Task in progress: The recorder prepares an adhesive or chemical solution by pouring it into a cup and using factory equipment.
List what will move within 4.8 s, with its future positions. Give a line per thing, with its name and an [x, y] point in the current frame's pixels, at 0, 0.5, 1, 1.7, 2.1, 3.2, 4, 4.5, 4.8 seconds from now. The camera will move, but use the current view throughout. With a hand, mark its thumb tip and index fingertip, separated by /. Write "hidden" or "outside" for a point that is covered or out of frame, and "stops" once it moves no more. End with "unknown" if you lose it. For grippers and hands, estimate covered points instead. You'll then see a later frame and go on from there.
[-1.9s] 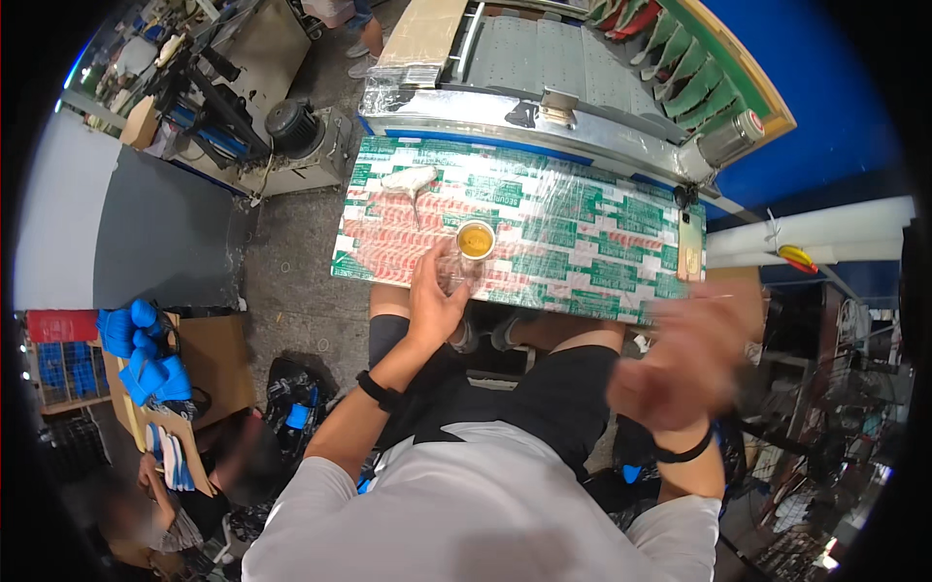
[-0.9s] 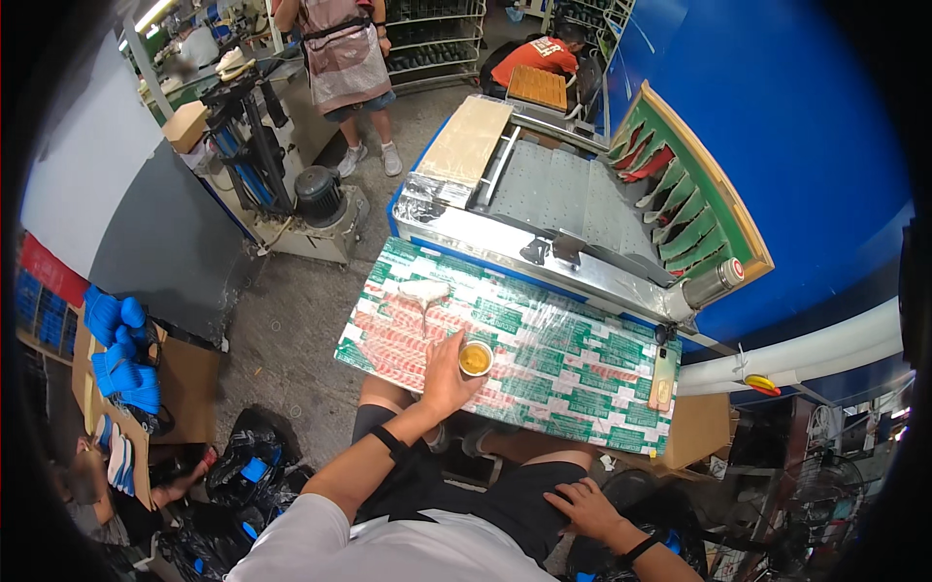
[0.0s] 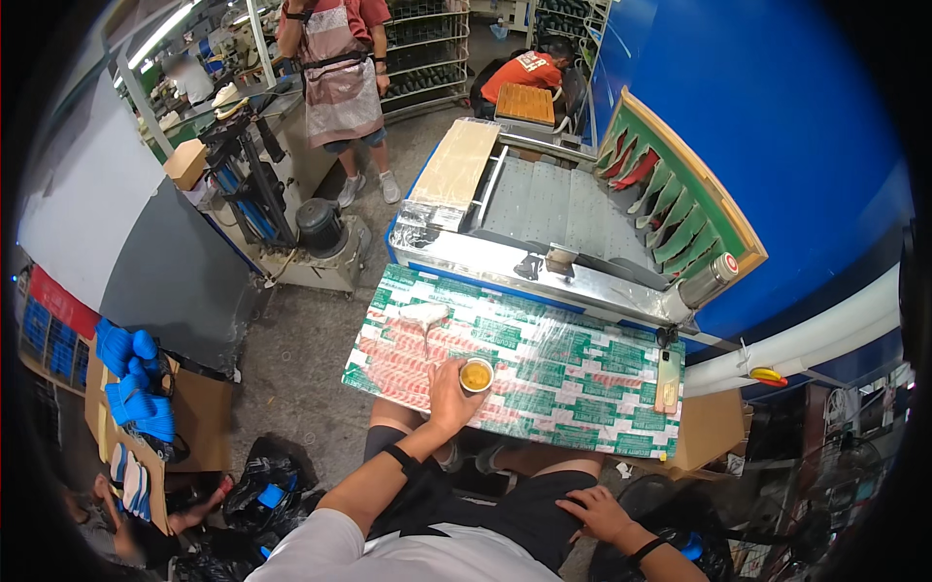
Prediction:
small metal cup with white rim: [476, 375] [476, 375] [517, 437] [544, 518] [565, 529] [568, 536] [551, 506] [573, 528] [575, 540]
left hand: [485, 390]/[464, 363] [489, 392]/[468, 361] [510, 457]/[520, 397] [549, 535]/[546, 482] [544, 512]/[536, 515] [559, 524]/[552, 530] [543, 541]/[570, 461] [563, 529]/[553, 521] [557, 539]/[544, 535]

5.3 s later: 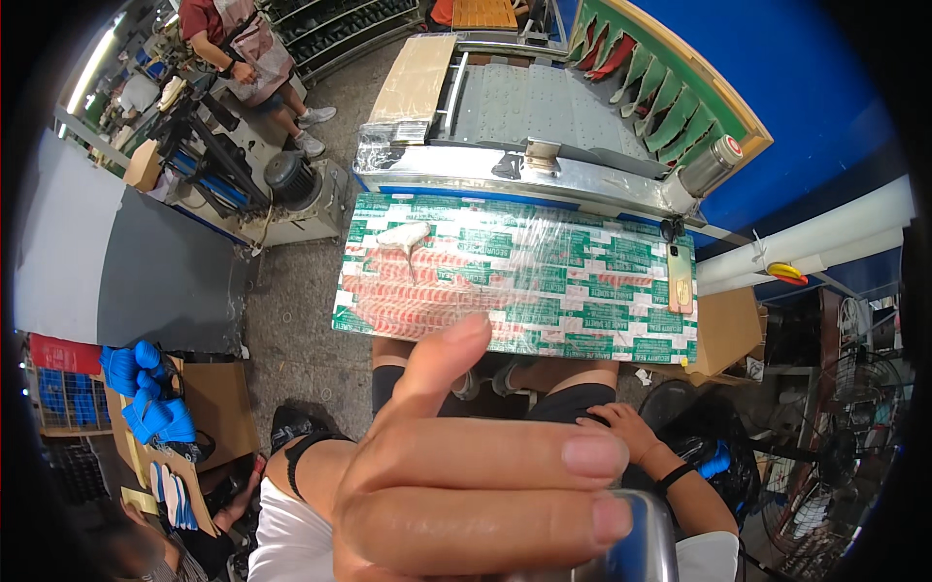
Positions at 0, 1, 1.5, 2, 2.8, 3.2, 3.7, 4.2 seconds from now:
small metal cup with white rim: [597, 541] [575, 470] [575, 470] [581, 477] [597, 521] [595, 549] [604, 568] [593, 540]
left hand: [571, 522]/[542, 529] [577, 495]/[583, 406] [579, 495]/[589, 402] [584, 474]/[589, 429] [586, 507]/[574, 512] [594, 544]/[598, 536] [604, 564]/[636, 537] [552, 523]/[538, 537]

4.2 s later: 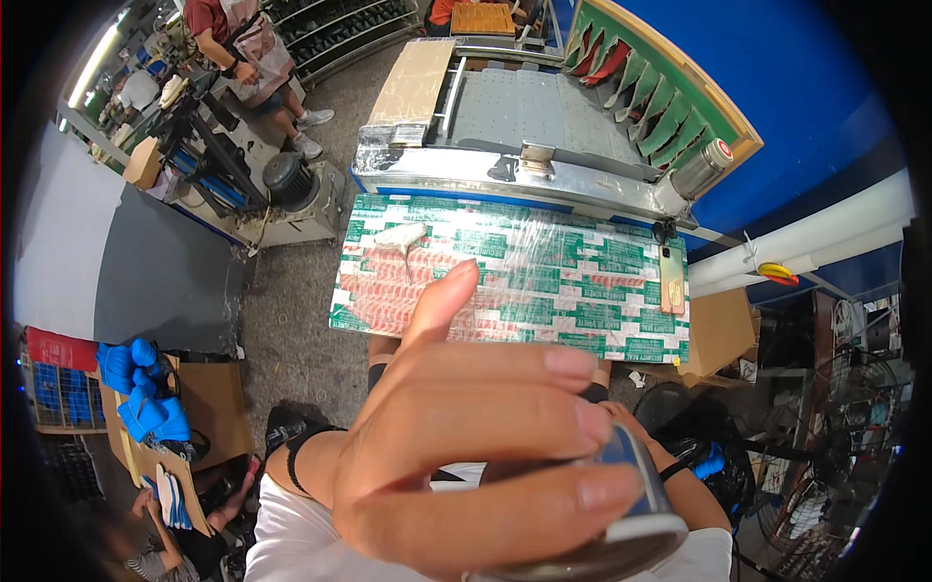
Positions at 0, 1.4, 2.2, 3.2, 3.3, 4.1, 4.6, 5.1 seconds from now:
small metal cup with white rim: [585, 502] [574, 455] [597, 487] [603, 554] [593, 559] [575, 443] [571, 439] [576, 455]
left hand: [546, 487]/[533, 497] [574, 433]/[575, 404] [562, 491]/[549, 501] [582, 514]/[547, 570] [596, 517]/[574, 548] [565, 469]/[576, 373] [561, 472]/[572, 367] [581, 465]/[583, 399]

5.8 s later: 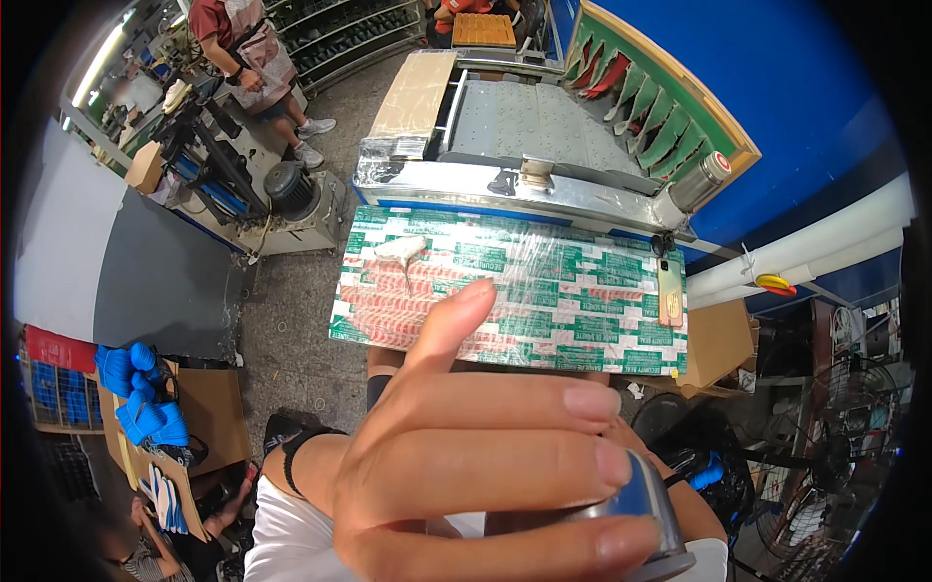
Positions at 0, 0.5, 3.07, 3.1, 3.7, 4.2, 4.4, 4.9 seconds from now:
small metal cup with white rim: [594, 518] [584, 547] [564, 493] [566, 495] [583, 521] [586, 549] [590, 570] [605, 578]
left hand: [555, 525]/[545, 538] [558, 556]/[546, 581] [575, 459]/[565, 461] [574, 459]/[565, 464] [541, 543]/[541, 553] [517, 535]/[509, 555] [547, 529]/[543, 563] [557, 524]/[537, 545]

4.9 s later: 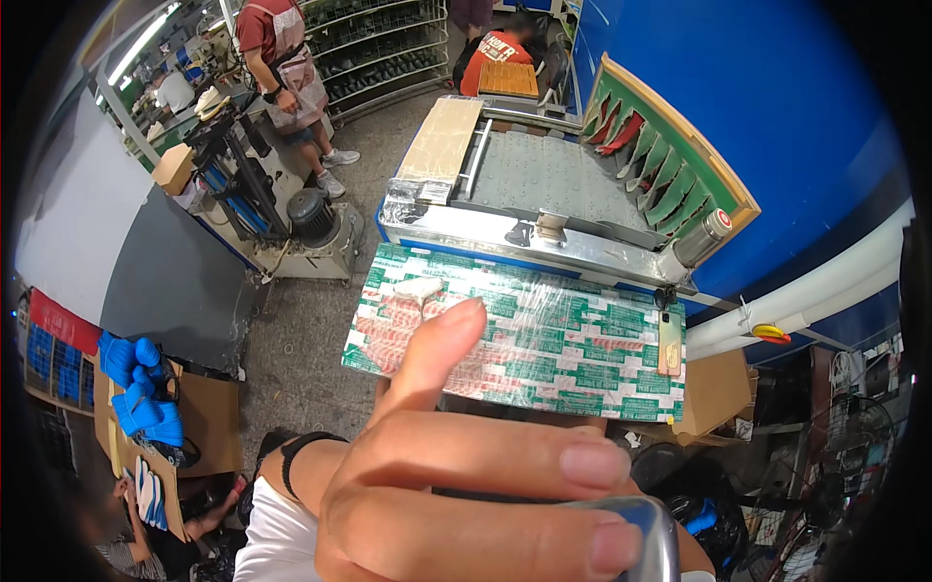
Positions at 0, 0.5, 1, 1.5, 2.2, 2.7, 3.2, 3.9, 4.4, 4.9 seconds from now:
small metal cup with white rim: [604, 547] [574, 501] [551, 459] [553, 460] [557, 460] [554, 460] [559, 450] [582, 507] [598, 536] [604, 559]
left hand: [566, 505]/[552, 517] [581, 480]/[563, 458] [539, 498]/[554, 391] unknown

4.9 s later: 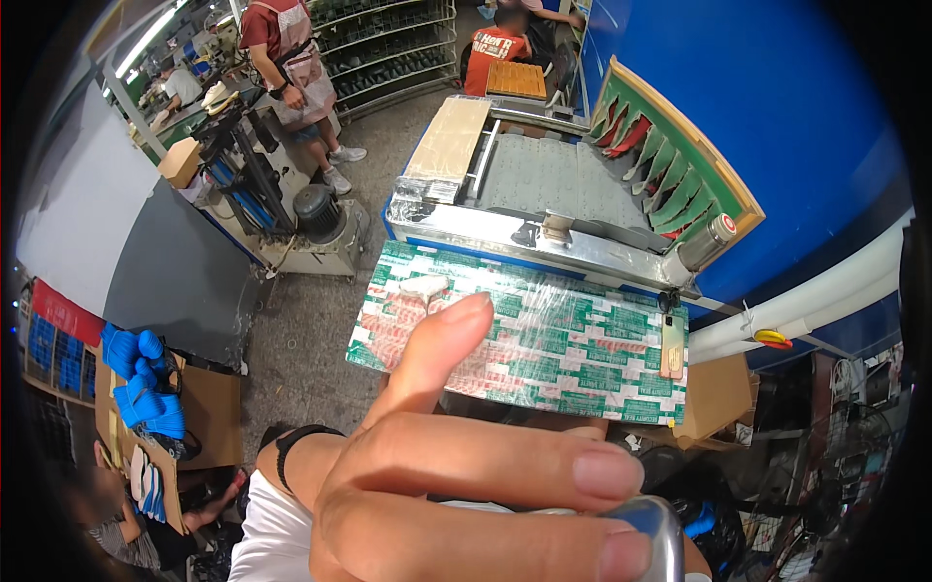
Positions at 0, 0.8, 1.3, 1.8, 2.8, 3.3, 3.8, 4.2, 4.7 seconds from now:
small metal cup with white rim: [612, 547] [556, 404] [559, 406] [581, 431] [641, 539] outside outside [609, 414] [608, 411]
left hand: [583, 509]/[551, 520] [547, 439]/[567, 324] [544, 421]/[560, 363] [571, 431]/[581, 409] [595, 528]/[590, 567] outside [663, 579]/outside [586, 425]/[638, 339] [590, 424]/[631, 369]

